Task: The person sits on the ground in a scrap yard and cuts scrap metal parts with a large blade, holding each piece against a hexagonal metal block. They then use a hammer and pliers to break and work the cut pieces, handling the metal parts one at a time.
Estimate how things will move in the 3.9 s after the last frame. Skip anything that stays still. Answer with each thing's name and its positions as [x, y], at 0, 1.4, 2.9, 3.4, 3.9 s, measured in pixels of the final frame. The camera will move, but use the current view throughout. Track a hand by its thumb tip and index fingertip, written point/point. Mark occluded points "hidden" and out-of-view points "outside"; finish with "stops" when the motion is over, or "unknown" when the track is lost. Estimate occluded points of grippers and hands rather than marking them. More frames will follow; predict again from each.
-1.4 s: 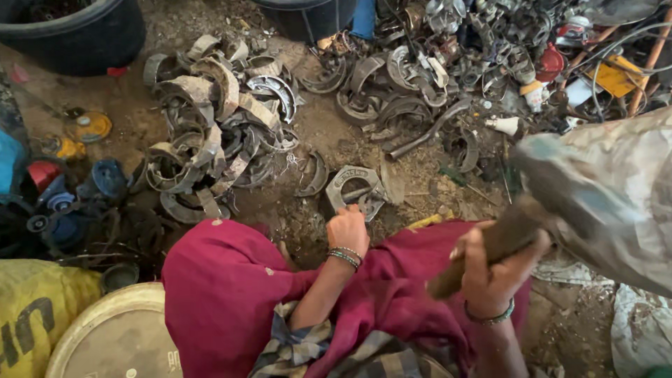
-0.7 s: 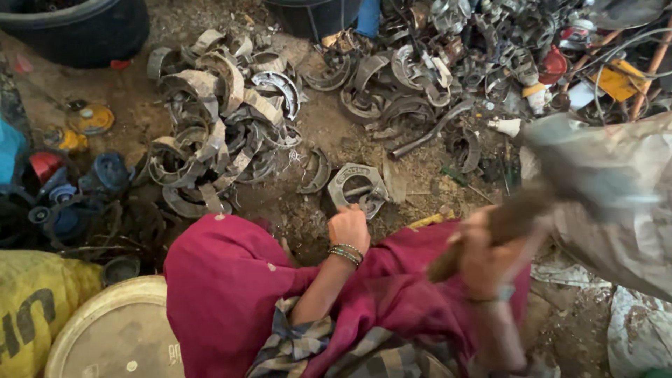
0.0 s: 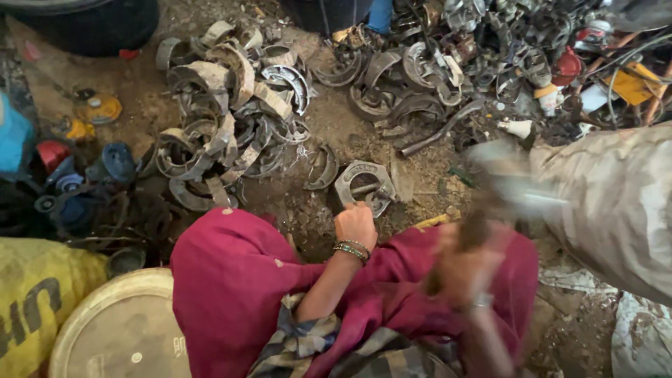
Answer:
wooden-handled hammer: [483, 215] [435, 213] [426, 212] [475, 207] [605, 211]
right hand: [442, 230]/[458, 225] [424, 236]/[435, 228] [409, 230]/[423, 222] [445, 228]/[463, 221] [527, 216]/[537, 213]

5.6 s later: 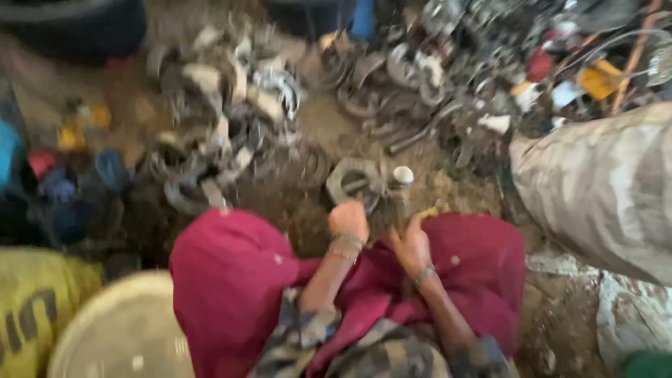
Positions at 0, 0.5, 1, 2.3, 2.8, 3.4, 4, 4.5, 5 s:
wooden-handled hammer: [404, 212] [572, 186] [574, 174] [496, 175] [418, 197] [395, 212] [463, 201] [421, 238] [412, 240]
thin bent scrap metal piece: [369, 192] [369, 193] [368, 193] [367, 190] [365, 191] [364, 192] [367, 194] [363, 188] [384, 170]
left hand: [356, 211]/[357, 212] [357, 215]/[355, 212] [357, 212]/[355, 211] [355, 207]/[354, 209] [354, 209]/[354, 210] [354, 212]/[352, 210] [356, 213]/[353, 210] [357, 215]/[350, 204] [369, 196]/[358, 183]
right hand: [394, 219]/[412, 209] [480, 208]/[486, 205] [514, 199]/[512, 196] [460, 203]/[473, 198] [404, 216]/[417, 216] [393, 227]/[407, 220] [438, 216]/[457, 205] [407, 226]/[408, 227] [402, 231]/[406, 230]

